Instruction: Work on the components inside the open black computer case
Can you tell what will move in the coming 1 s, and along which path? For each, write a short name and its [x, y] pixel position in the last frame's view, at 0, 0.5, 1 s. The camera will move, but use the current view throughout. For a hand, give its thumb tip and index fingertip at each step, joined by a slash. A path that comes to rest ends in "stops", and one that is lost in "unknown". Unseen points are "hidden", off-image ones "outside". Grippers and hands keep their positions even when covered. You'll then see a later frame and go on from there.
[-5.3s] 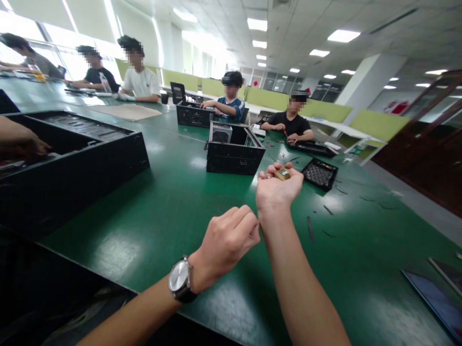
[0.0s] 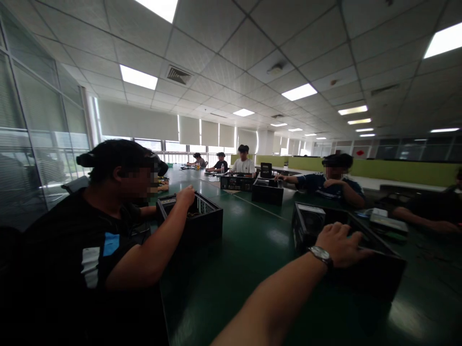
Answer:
open black computer case: [345, 249] [347, 257] outside
left hand: [375, 256]/[360, 238] [373, 259]/[349, 253] outside

